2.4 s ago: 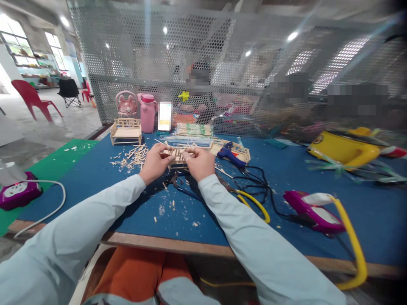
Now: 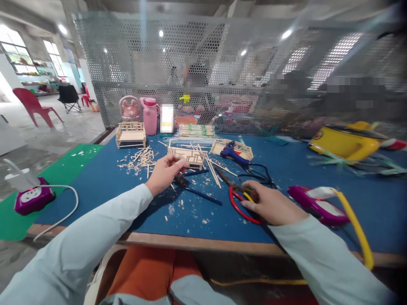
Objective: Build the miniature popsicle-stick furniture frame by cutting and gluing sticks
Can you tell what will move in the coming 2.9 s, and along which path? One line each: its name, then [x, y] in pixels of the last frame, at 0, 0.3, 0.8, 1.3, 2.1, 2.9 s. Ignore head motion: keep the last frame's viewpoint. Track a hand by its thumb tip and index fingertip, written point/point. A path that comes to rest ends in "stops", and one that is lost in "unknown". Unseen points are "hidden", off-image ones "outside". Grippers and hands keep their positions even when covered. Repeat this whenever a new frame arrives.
scissors with red and yellow handles: [238, 191] [228, 179] [205, 151] [210, 155] [203, 159] [189, 171]
thin wooden stick: [181, 160] [180, 156] [187, 157] [189, 163] [180, 152] [183, 152]
left hand: [188, 160]/[184, 163] [189, 155]/[183, 158] [191, 158]/[191, 159] [193, 165]/[194, 165] [183, 149]/[180, 163] [183, 150]/[180, 165]

